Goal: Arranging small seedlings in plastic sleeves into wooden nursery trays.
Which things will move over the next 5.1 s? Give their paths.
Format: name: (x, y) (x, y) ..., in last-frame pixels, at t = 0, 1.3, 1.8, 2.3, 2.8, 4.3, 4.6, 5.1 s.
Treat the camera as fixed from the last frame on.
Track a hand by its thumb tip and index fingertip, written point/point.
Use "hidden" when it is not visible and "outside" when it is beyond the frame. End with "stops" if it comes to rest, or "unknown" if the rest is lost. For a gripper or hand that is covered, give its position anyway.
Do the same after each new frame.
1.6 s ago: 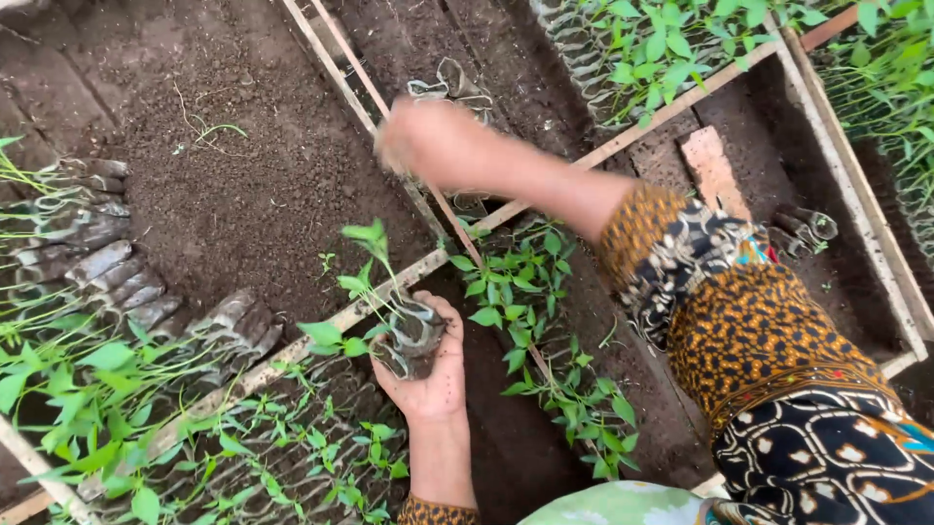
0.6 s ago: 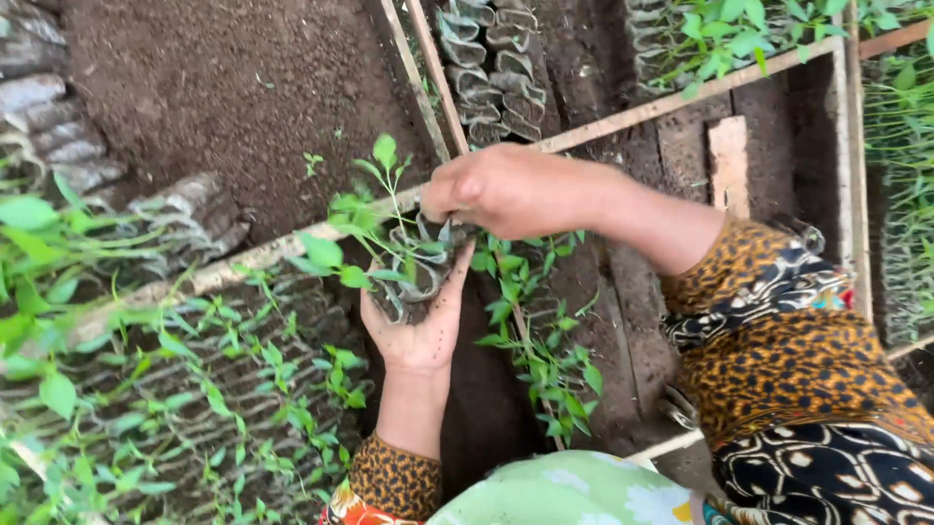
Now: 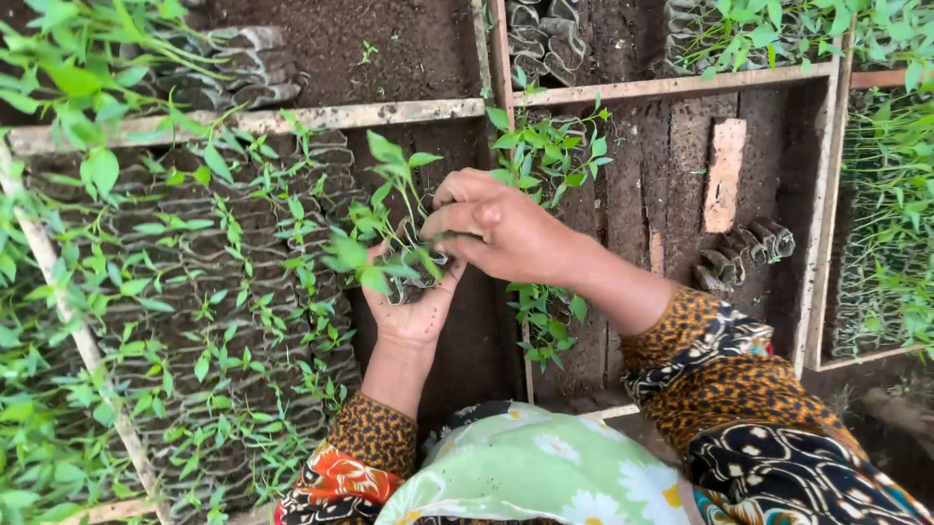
bunch of sleeved seedlings: (406, 262) (445, 266) (425, 253) (417, 233) (423, 193) (334, 249) stops
small soil-filled plastic sleeve: hidden hidden hidden hidden hidden (665, 198) (731, 268) (726, 265)
left hand: (382, 242)/(401, 231) (425, 258)/(445, 245) (407, 245)/(422, 219) (388, 236)/(396, 202) (345, 199)/(378, 170) (288, 524)/(281, 513) (283, 481)/(289, 451) (303, 483)/(326, 446)
right hand: (442, 240)/(425, 231) (478, 244)/(477, 223) (437, 251)/(453, 205) (414, 261)/(437, 199) (398, 277)/(391, 160) (707, 216)/(694, 211) (785, 331)/(774, 325) (571, 478)/(564, 472)

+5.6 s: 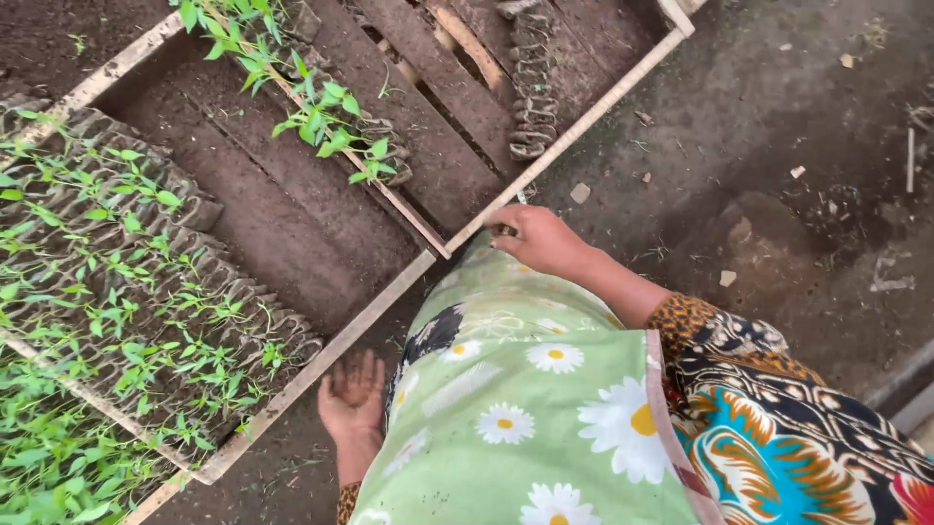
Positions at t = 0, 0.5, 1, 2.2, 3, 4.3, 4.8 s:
bunch of sleeved seedlings: (371, 157) (371, 157) (368, 143) outside outside stops
bunch of sleeved seedlings: (330, 117) (330, 117) (330, 117) (330, 117) (328, 113) outside outside
left hand: (324, 382)/(338, 360) (344, 284)/(367, 266) (342, 267)/(352, 252) (312, 273)/(315, 264) (324, 270)/(325, 265) outside outside
right hand: (493, 241)/(486, 223) (407, 193)/(383, 118) (407, 182)/(378, 120) outside (369, 138)/(317, 83) outside outside

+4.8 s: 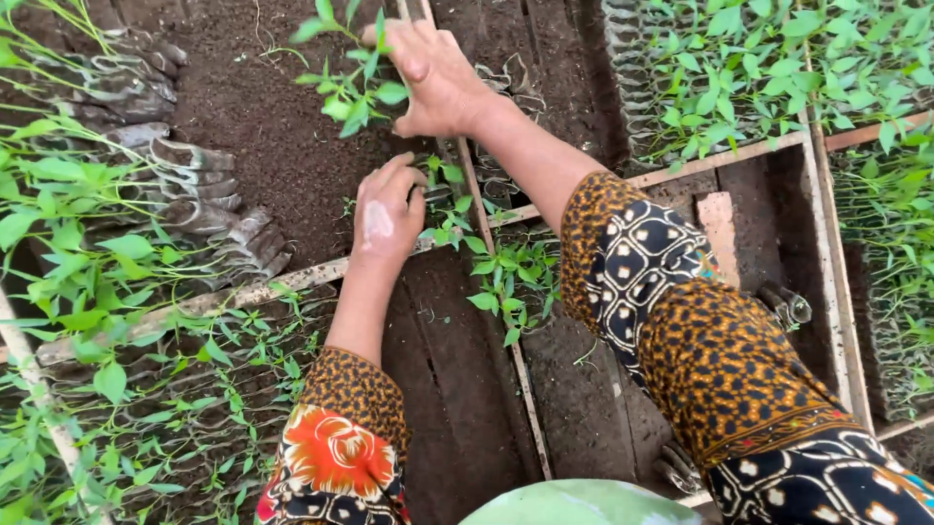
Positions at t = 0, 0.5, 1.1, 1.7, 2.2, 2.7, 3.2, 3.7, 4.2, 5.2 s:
bunch of sleeved seedlings: (365, 85) (388, 104) (418, 129) stops
bunch of sleeved seedlings: (518, 303) (518, 303) (518, 303) (612, 233) outside hidden hidden hidden hidden hidden
bunch of sleeved seedlings: (511, 274) (511, 274) (511, 274) (511, 274) (511, 274) (511, 274) (511, 274) (508, 322) (578, 278) (364, 207)
left hand: (414, 192)/(421, 181) (411, 199)/(409, 182) (472, 269)/(481, 259) (343, 30)/(338, 23) (407, 91)/(402, 71) (352, 122)/(352, 105) (443, 355)/(451, 331) (475, 392)/(484, 372) (353, 183)/(345, 161) (454, 185)/(442, 149)

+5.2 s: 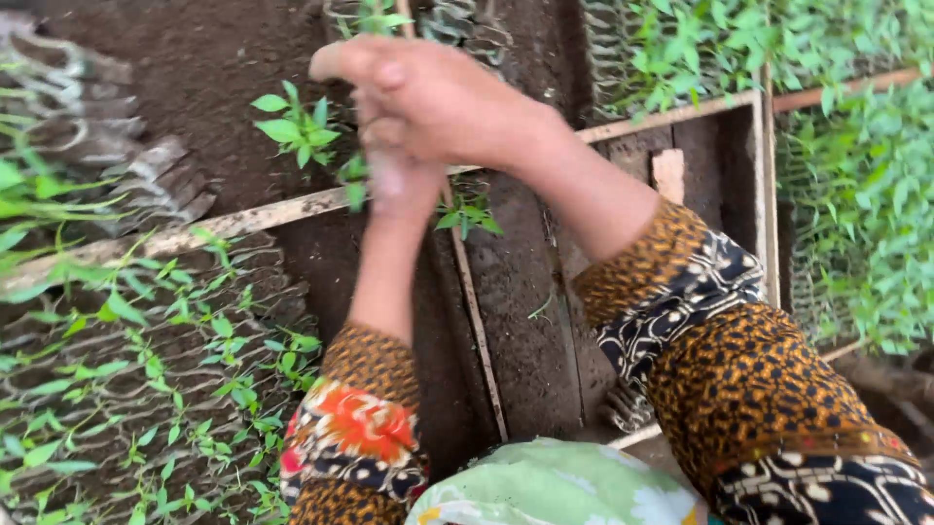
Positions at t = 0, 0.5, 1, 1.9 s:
bunch of sleeved seedlings: (467, 209) (459, 214) (535, 178) (318, 34)
left hand: (409, 105)/(395, 58) (450, 312)/(454, 283) (427, 321)/(430, 297) (422, 329)/(429, 306)
right hand: (393, 129)/(329, 78) (484, 237)/(475, 182) (496, 217)/(508, 169) (466, 5)/outside

